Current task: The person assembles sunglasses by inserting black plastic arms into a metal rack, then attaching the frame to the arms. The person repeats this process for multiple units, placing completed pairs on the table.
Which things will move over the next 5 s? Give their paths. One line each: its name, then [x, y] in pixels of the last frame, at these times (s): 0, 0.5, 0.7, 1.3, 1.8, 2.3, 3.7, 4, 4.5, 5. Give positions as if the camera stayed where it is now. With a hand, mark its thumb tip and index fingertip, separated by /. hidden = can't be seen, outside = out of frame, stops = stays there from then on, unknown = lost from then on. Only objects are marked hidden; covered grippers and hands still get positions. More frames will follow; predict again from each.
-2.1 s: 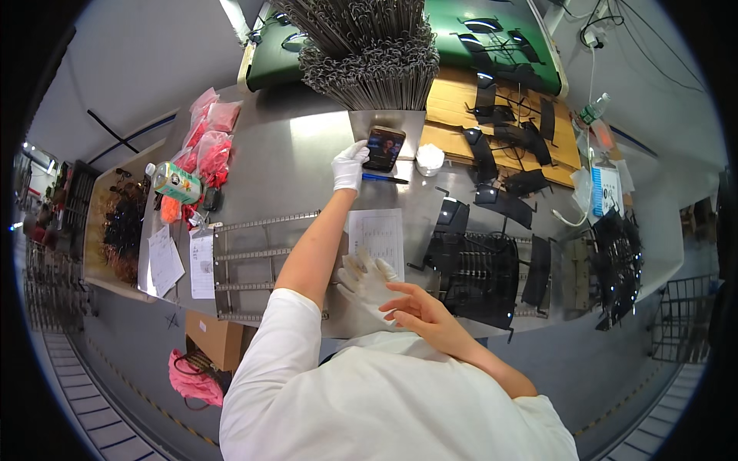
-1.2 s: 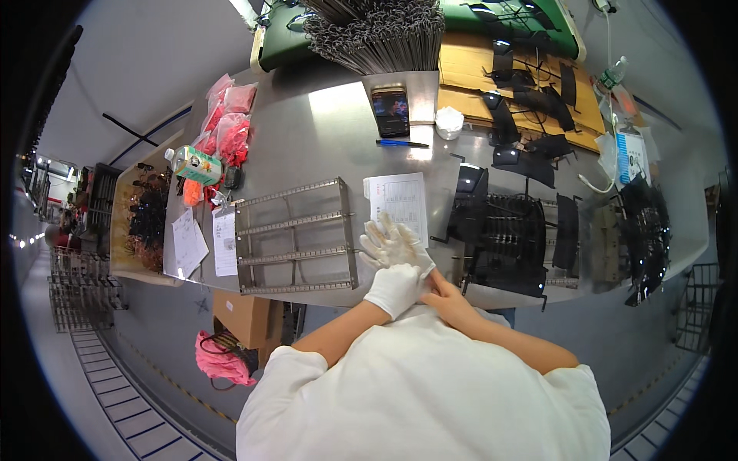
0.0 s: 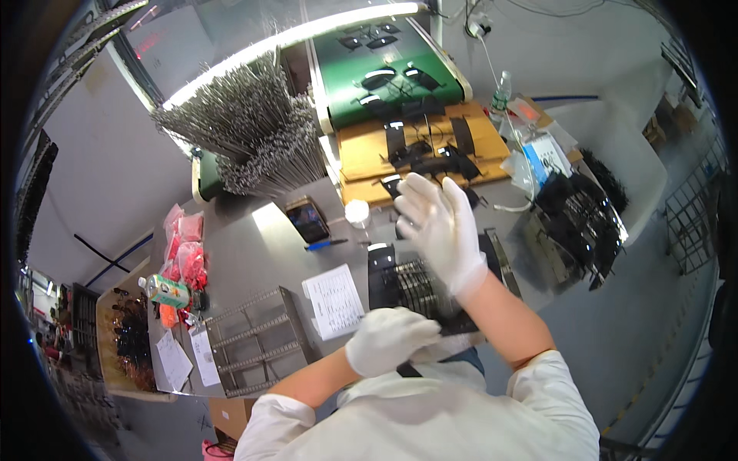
black plastic sprue with lenses: [433, 282] [432, 288] [438, 287] [428, 274] [411, 301] [407, 298] [431, 279] [480, 240] [465, 240] [306, 280]
black plastic sprue with lenses: [424, 194] [424, 194] [424, 194] [424, 194] [424, 194] [437, 204] hidden hidden hidden hidden
black plastic sprue with lenses: [429, 136] [425, 141] [430, 139] [434, 146] [439, 178] [437, 194] hidden hidden hidden hidden
left hand: [428, 341]/[435, 331] [395, 355]/[393, 346] [400, 347]/[394, 346] [396, 341]/[387, 343] [376, 359]/[369, 362] [376, 361]/[368, 364] [353, 302]/[353, 282] [362, 299]/[353, 270] [461, 274]/[480, 217] [326, 298]/[303, 230]
right hand: [447, 180]/[411, 176] [441, 186]/[426, 164] [442, 182]/[431, 163] [457, 191]/[441, 172] [466, 216]/[448, 199] [468, 234]/[447, 217] [465, 285]/[488, 245] [487, 270]/[511, 225] [433, 289]/[430, 264] [456, 284]/[448, 276]

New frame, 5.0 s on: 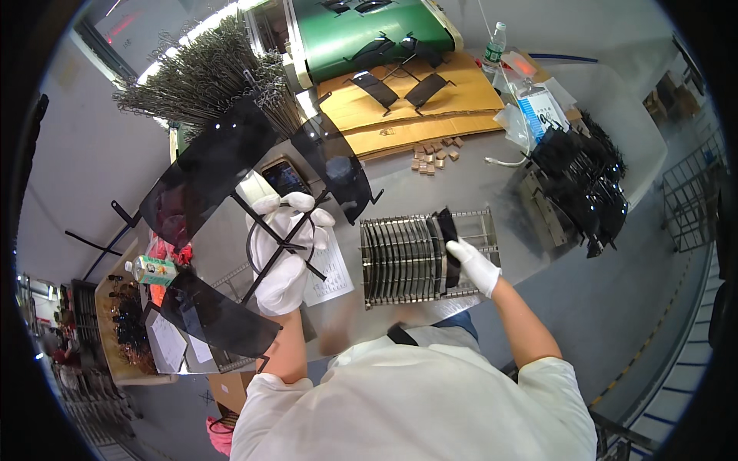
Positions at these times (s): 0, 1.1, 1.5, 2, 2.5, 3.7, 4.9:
black plastic sprue with lenses: [285, 244] [312, 267] [331, 269] [320, 313] [342, 299] [186, 315] hidden
black sunglasses: hidden hidden [219, 187] [219, 187] [219, 187] [219, 187] [193, 199]
dark curved lens: hidden [457, 242] [437, 254] hidden hidden hidden hidden
dark curved lens: hidden hidden hidden [468, 227] [463, 244] hidden hidden
left hand: [298, 266]/[271, 191] [287, 279]/[334, 220] [309, 276]/[351, 227] [280, 290]/[361, 304] [323, 257]/[385, 284] [190, 290]/[221, 272] [181, 208]/[183, 211]
right hand: [449, 244]/[441, 235] [460, 239]/[449, 256] [434, 250]/[450, 228] [460, 258]/[448, 261] [462, 245]/[456, 250] [483, 227]/[472, 239] [470, 238]/[480, 208]

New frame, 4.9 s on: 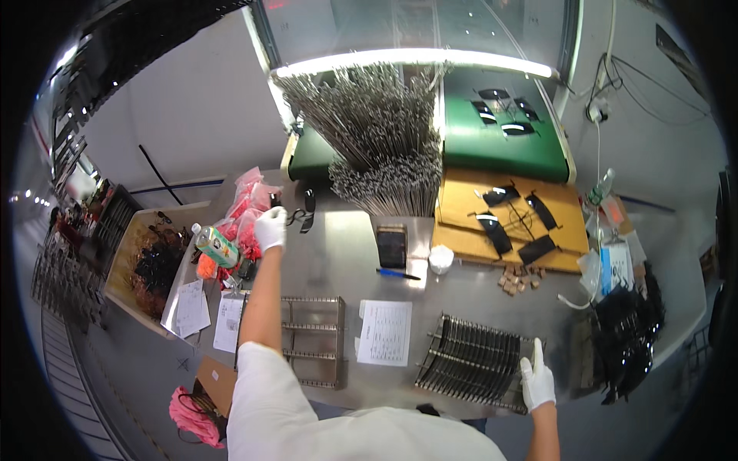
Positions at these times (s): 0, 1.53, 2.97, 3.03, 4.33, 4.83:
black plastic sprue with lenses: [517, 221] [517, 221] [517, 221] [517, 221] [525, 222] [541, 231]
black sunglasses: [302, 212] [422, 225] [274, 240] [277, 245] hidden hidden
left hand: [281, 210]/[281, 212] [387, 239]/[394, 219] [235, 243]/[235, 230] [255, 250]/[254, 242] [410, 362]/[412, 350] [427, 356]/[425, 333]
right hand: [522, 362]/[540, 339] [535, 355]/[548, 338] [537, 348]/[546, 333] [542, 349]/[550, 335] [502, 249]/[516, 233] [530, 268]/[539, 237]

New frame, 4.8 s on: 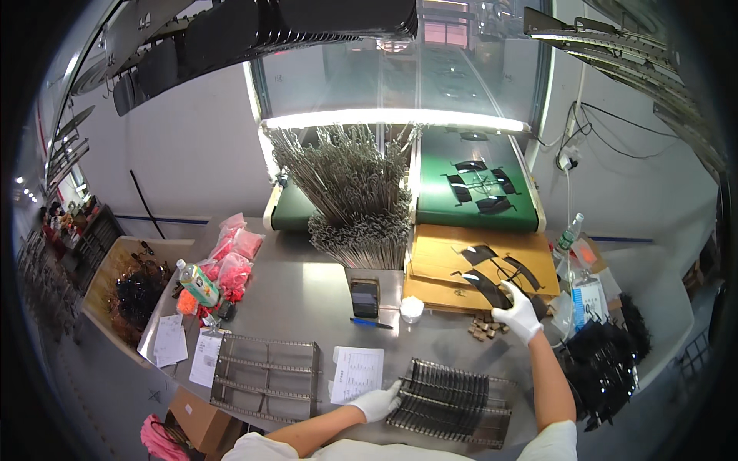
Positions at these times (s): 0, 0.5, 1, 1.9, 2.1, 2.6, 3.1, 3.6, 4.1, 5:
black plastic sprue with lenses: [502, 277] [451, 372] [514, 384] [336, 328] [312, 330] [353, 346] [441, 401] [371, 363] [401, 382] [405, 399]
dark curved lens: hidden hidden hidden hidden hidden hidden [474, 388] [503, 393] [479, 404] hidden
left hand: [399, 399]/[396, 379] [428, 366]/[460, 333] [506, 396]/[532, 362] [354, 362]/[341, 288] [340, 369]/[315, 287] [338, 323]/[366, 301] [437, 387]/[464, 365] [356, 368]/[410, 334] [388, 384]/[433, 351] [390, 364]/[428, 399]
right hand: [495, 312]/[503, 283] [481, 437]/[463, 408] [474, 404]/[491, 369] [483, 401]/[474, 399] [479, 403]/[479, 396] [462, 403]/[494, 374] [465, 415]/[463, 376] [502, 404]/[500, 390] [477, 406]/[497, 389] [495, 399]/[482, 401]

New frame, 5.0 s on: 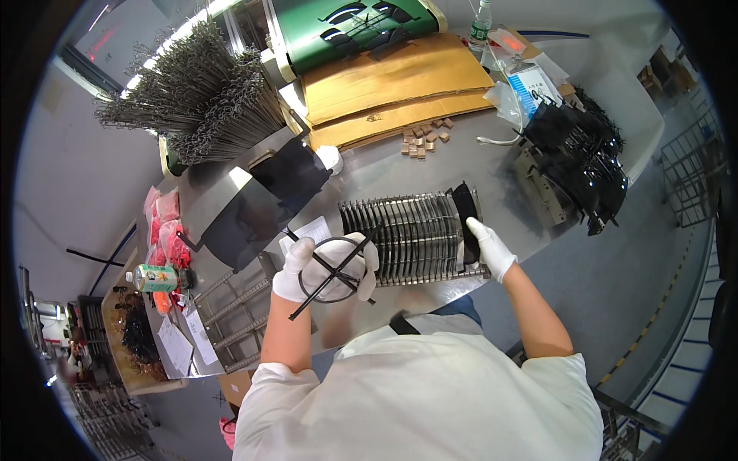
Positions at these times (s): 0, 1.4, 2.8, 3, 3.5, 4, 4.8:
black plastic sprue with lenses: hidden hidden [580, 133] [597, 125] [412, 160] [319, 170] [461, 211]
black plastic sprue with lenses: [334, 272] [304, 325] hidden hidden hidden hidden hidden
dark curved lens: hidden hidden hidden hidden [480, 227] [497, 205] hidden
left hand: [292, 239]/[374, 256] [318, 327]/[325, 316] [487, 247]/[472, 198] [487, 239]/[469, 192] [463, 187]/[416, 114] [332, 156]/[325, 108] [465, 251]/[480, 167]
right hand: [468, 220]/[457, 227] [475, 209]/[469, 223] [579, 182]/[587, 155] [589, 174]/[601, 140] [499, 217]/[507, 155] [498, 211]/[486, 203] [479, 222]/[501, 156]

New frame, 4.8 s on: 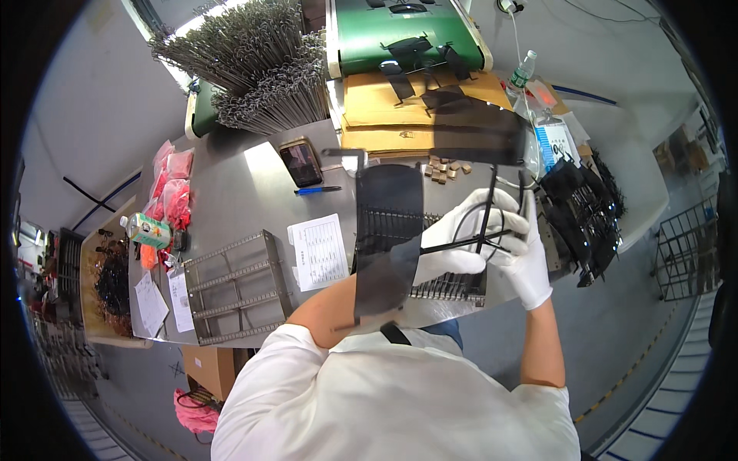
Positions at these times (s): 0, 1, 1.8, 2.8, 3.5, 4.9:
black plastic sprue with lenses: [481, 236] [459, 208] [463, 250] [446, 247] hidden hidden
left hand: [486, 268]/[510, 201] [460, 184]/[487, 179] [477, 196]/[494, 265] [460, 194]/[470, 264] [114, 273]/[112, 240] unknown
right hand: [491, 250]/[521, 197] [491, 254]/[477, 269] [500, 251]/[501, 220] [488, 256]/[507, 227] [517, 255]/[504, 250] [479, 304]/[485, 300]

